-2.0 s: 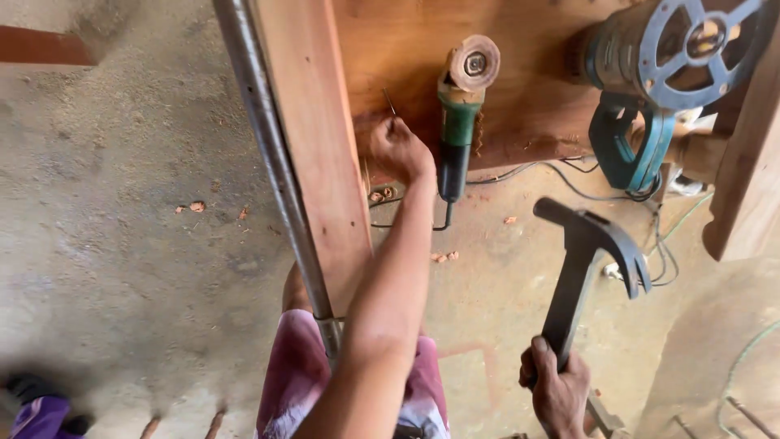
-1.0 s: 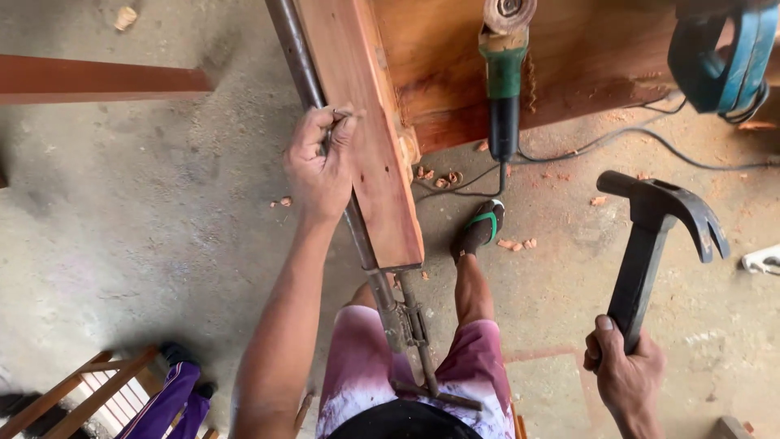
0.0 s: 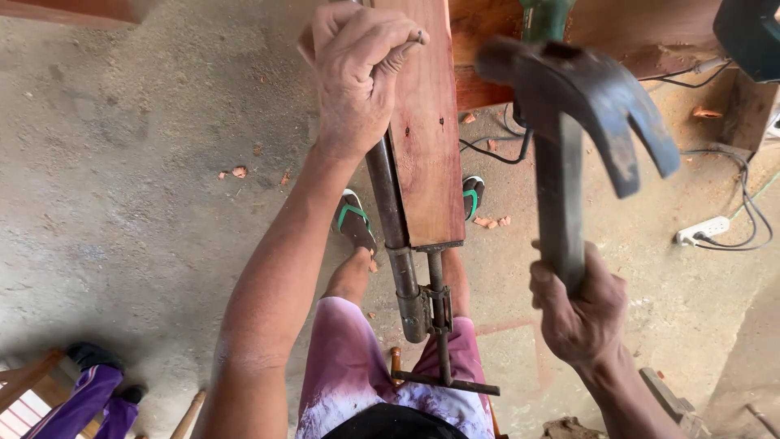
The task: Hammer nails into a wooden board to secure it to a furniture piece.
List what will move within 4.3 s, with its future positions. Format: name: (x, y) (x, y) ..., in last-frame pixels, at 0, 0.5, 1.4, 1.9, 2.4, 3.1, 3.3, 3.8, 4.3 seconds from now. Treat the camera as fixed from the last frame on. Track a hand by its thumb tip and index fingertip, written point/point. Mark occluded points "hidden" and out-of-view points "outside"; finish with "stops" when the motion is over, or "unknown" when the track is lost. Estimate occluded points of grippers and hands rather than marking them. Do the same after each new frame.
black claw hammer: (558, 152) (511, 110) (515, 117) (605, 85) (769, 160) (562, 115) (512, 168) (540, 89) (509, 139)
left hand: (423, 41)/(419, 35) (423, 32)/(420, 28) (426, 39)/(421, 35) (426, 39)/(422, 36) (422, 42)/(423, 36) (356, 73)/(282, 33) (464, 141)/(385, 64) (442, 83)/(380, 27) (447, 57)/(397, 13)
right hand: (543, 262)/(543, 253) (518, 220)/(534, 230) (520, 223)/(537, 238) (554, 237)/(547, 256) (584, 273)/(563, 284) (555, 277)/(559, 286) (592, 293)/(579, 275) (631, 83)/(535, 41) (553, 169)/(490, 116)

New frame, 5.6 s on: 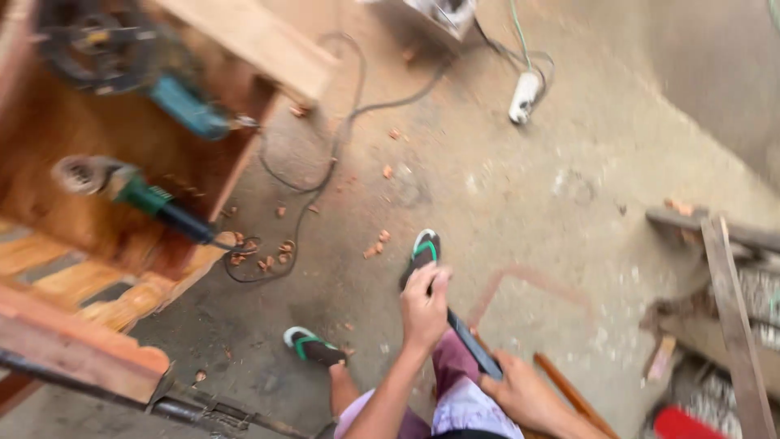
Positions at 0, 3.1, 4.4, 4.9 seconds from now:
black claw hammer: (463, 334) (249, 194) (31, 326) (33, 320)
small thin nail: hidden outside (2, 332) (10, 325)
left hand: (442, 273)/(445, 272) outside outside outside
right hand: (482, 386)/(483, 379) (314, 279)/(314, 261) (74, 358)/(85, 343) (79, 353)/(93, 346)

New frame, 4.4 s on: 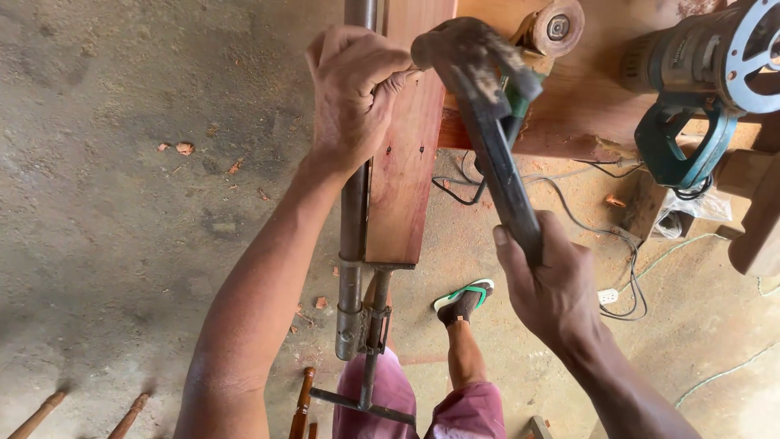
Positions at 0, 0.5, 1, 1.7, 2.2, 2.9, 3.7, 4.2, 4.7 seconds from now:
black claw hammer: (494, 146) (501, 144) (546, 129) (486, 154) (500, 150) (552, 165) (645, 188) (486, 151) (490, 143)
left hand: (418, 64)/(418, 66) (424, 58)/(422, 65) (413, 66)/(417, 66) (382, 99)/(364, 59) (386, 99)/(382, 91) (382, 102)/(382, 90) (365, 90)/(377, 84) (322, 94)/(341, 82) (468, 219)/(491, 214)
right hand: (506, 234)/(519, 232) (517, 239)/(533, 251) (528, 247)/(536, 253) (502, 233)/(517, 238) (512, 233)/(522, 248) (506, 230)/(511, 243) (525, 242)/(518, 250) (514, 213)/(519, 227) (510, 232)/(523, 242)

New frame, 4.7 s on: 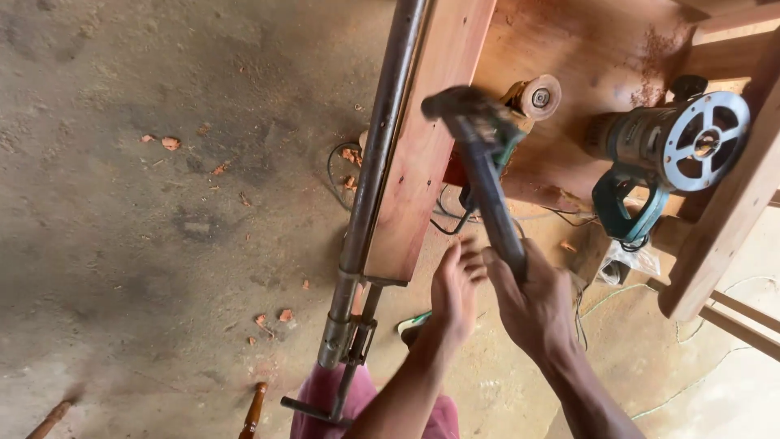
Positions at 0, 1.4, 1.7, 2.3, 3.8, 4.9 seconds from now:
black claw hammer: (484, 183) (485, 191) (488, 186) (518, 324) (534, 412) (642, 389)
left hand: (453, 245)/(473, 243) (433, 146)/(447, 118) (433, 150)/(447, 130) (452, 239)/(486, 227) (625, 298)/(613, 294) (697, 359)/(679, 353)
right hand: (494, 259)/(503, 269) (497, 241)/(504, 251) (496, 241)/(507, 253) (500, 370)/(502, 385) (530, 433)/outside (637, 406)/(640, 415)

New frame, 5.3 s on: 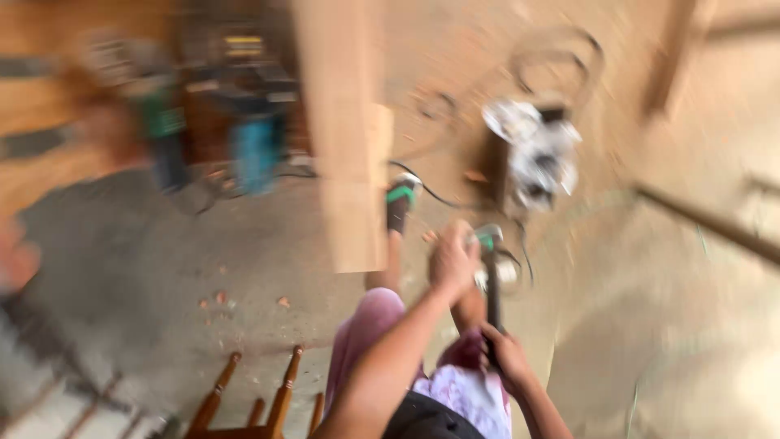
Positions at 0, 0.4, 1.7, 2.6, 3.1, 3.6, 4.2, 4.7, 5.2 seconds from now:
black claw hammer: (492, 293) (467, 268) (495, 248) (525, 280) (482, 315) (432, 356) (124, 262) outside outside
large thick steel nail: hidden hidden hidden (527, 207) (471, 315) outside outside outside outside
left hand: (477, 240)/(470, 233) (516, 161)/(514, 151) (522, 185)/(519, 182) (521, 214)/(517, 212) (476, 335)/(471, 341) outside outside outside outside
right hand: (486, 327)/(481, 338) (456, 291)/(456, 298) (484, 259)/(482, 264) (513, 296)/(513, 297) unknown

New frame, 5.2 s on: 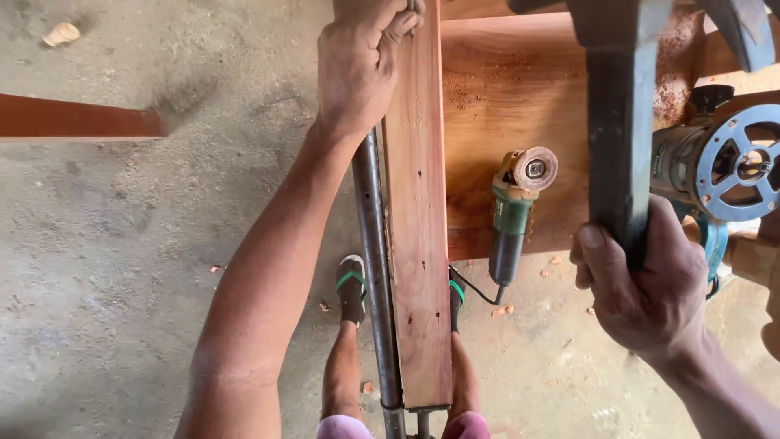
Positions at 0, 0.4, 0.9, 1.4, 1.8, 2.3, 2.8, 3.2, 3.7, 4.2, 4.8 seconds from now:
black claw hammer: (619, 104) (574, 89) (531, 71) (673, 30) (745, 36) (647, 134) (561, 220) (562, 224) (556, 220) (555, 229) (648, 215)
large thick steel nail: (412, 12) (409, 16) (413, 22) (411, 5) (399, 12) (410, 128) (420, 163) (421, 163) (422, 161) (429, 166) (437, 172)
left hand: (413, 14)/(418, 12) (410, 18)/(416, 23) (412, 25)/(414, 25) (412, 32)/(414, 26) (404, 28)/(407, 36) (411, 131)/(411, 141) (424, 174)/(422, 170) (418, 172)/(421, 161) (419, 172)/(422, 157) (421, 174)/(425, 164) (411, 177)/(431, 168)
right hand: (594, 227)/(601, 230) (569, 193)/(587, 193) (569, 174)/(595, 169) (569, 156)/(609, 155) (671, 143)/(653, 152) (610, 219)/(603, 215) (552, 285)/(575, 280) (557, 294)/(583, 279) (553, 286)/(579, 269) (560, 297)/(588, 289) (552, 280)/(574, 269)

